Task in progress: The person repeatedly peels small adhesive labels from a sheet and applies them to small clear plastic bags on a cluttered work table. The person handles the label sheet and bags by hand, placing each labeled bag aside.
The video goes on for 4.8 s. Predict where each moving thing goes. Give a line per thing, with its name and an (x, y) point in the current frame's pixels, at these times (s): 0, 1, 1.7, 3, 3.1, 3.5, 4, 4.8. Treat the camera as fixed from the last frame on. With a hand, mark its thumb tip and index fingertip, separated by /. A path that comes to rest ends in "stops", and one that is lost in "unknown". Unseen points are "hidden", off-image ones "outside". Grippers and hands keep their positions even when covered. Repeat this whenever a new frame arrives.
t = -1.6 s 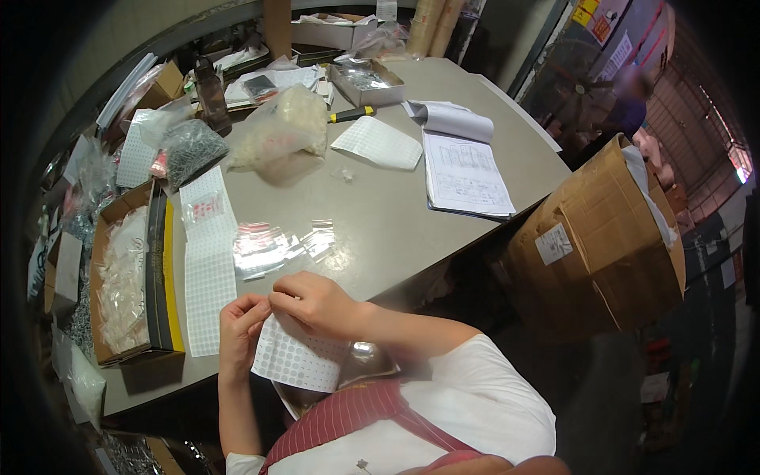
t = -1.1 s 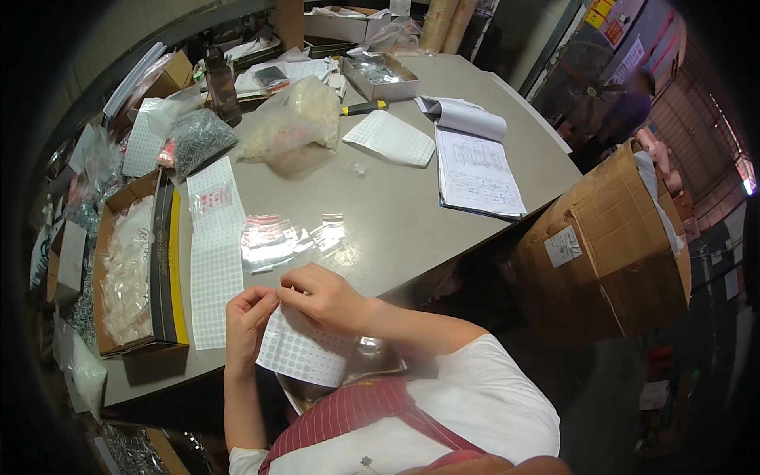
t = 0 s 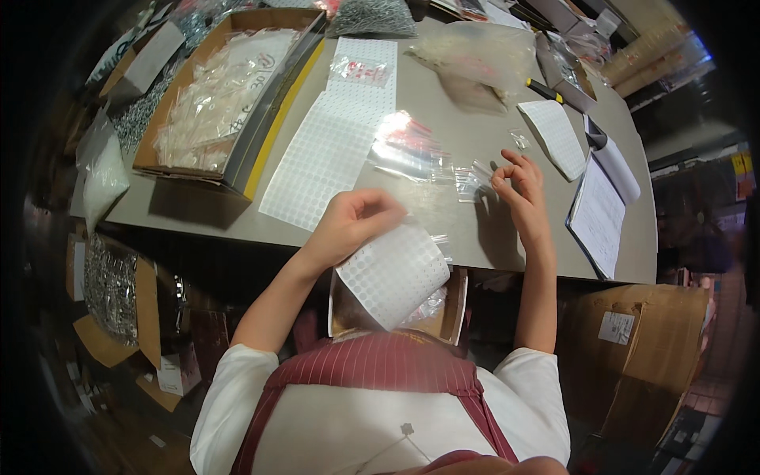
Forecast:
white sheet of small round labels: (393, 273) (392, 269) (373, 270) (435, 236) (433, 237) (428, 246) (424, 252) (417, 252)
left hand: (398, 218)/(401, 218) (399, 212)/(402, 212) (359, 203)/(364, 211) (433, 214)/(445, 215) (434, 221)/(444, 216) (426, 221)/(435, 215) (416, 228)/(424, 225) (418, 224)/(421, 223)
right hand: (496, 181)/(496, 180) (483, 177)/(493, 167) (460, 257)/(436, 241) (460, 214)/(469, 200) (458, 215)/(465, 202) (455, 218)/(456, 209) (473, 197)/(472, 192) (447, 220)/(445, 208)

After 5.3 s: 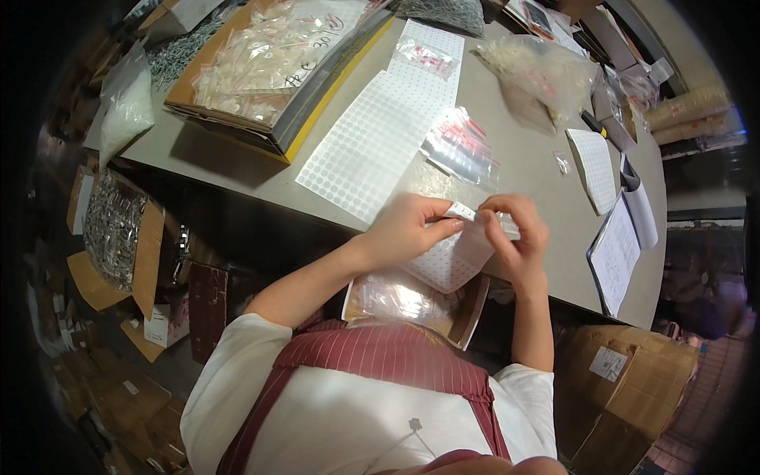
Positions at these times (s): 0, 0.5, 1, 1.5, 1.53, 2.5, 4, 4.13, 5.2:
white sheet of small round labels: (451, 252) (457, 250) (449, 252) (438, 255) (440, 256) (436, 255) (453, 256) (452, 255) (458, 251)
left hand: (459, 227)/(461, 228) (461, 229)/(463, 223) (451, 224)/(449, 222) (435, 217)/(438, 216) (435, 217)/(438, 216) (432, 215)/(434, 216) (443, 235)/(448, 227) (452, 237)/(455, 230) (458, 232)/(460, 228)
right hand: (490, 212)/(491, 206) (498, 184)/(498, 176) (473, 225)/(474, 212) (452, 223)/(464, 216) (451, 222)/(464, 216) (448, 221)/(459, 215) (483, 185)/(484, 178) (480, 184)/(481, 176) (525, 200)/(525, 188)

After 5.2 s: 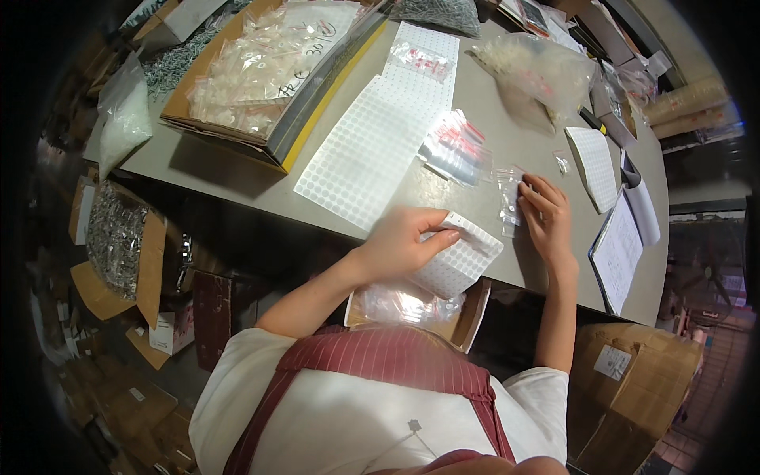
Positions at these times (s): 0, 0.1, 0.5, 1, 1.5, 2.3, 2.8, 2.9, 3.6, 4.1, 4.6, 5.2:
white sheet of small round labels: (457, 255) (458, 255) (446, 262) (445, 267) (458, 259) (459, 258) (459, 254) (455, 256) (442, 267) (449, 259) (451, 257) (461, 247)
small clear zip bag: (522, 184) (535, 193) (538, 189) (538, 189) hidden hidden hidden hidden hidden hidden hidden hidden
left hand: (456, 237)/(458, 232) (455, 237)/(459, 232) (450, 233)/(450, 231) (450, 236)/(443, 238) (455, 237)/(451, 235) (454, 235)/(456, 231) (451, 232)/(447, 229) (453, 230)/(446, 229) (448, 230)/(450, 226) (455, 238)/(456, 227) (453, 238)/(448, 232) (421, 211)/(437, 198)
right hand: (524, 201)/(524, 188) (535, 208)/(536, 195) (472, 232)/(472, 216) (465, 232)/(469, 223) (536, 188)/(534, 186) (525, 204)/(522, 190) (539, 209)/(540, 189) (510, 219)/(511, 198) (457, 218)/(458, 207) (502, 177)/(502, 170) (499, 185)/(491, 172) (532, 253)/(530, 231)

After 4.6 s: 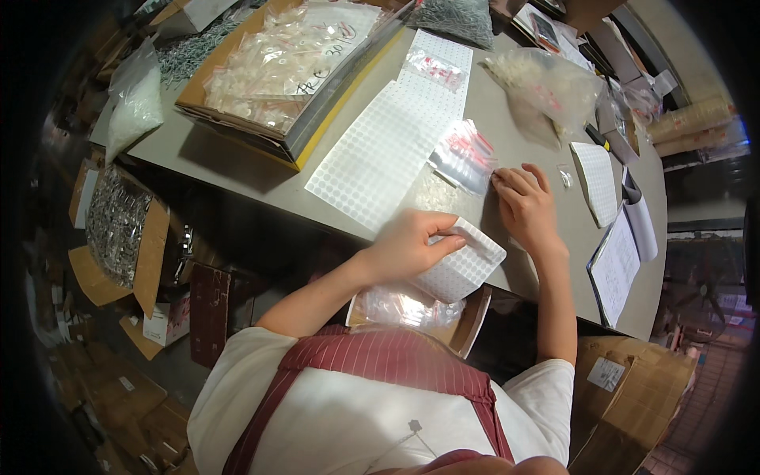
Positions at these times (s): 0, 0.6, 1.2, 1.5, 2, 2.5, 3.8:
white sheet of small round labels: (460, 261) (470, 252) (427, 234) (437, 224) (415, 226) (438, 174) outside
left hand: (459, 244)/(454, 239) (430, 216)/(445, 205) (386, 171)/(404, 165) (377, 163)/(407, 161) (363, 141)/(398, 126) (364, 117)/(377, 88) (375, 175)/(389, 121)
right hand: (504, 195)/(497, 182) (534, 263)/(532, 242) (527, 233)/(542, 203) (470, 264)/(472, 231) (470, 285)/(462, 252) (497, 198)/(487, 195) (490, 170)/(492, 142)

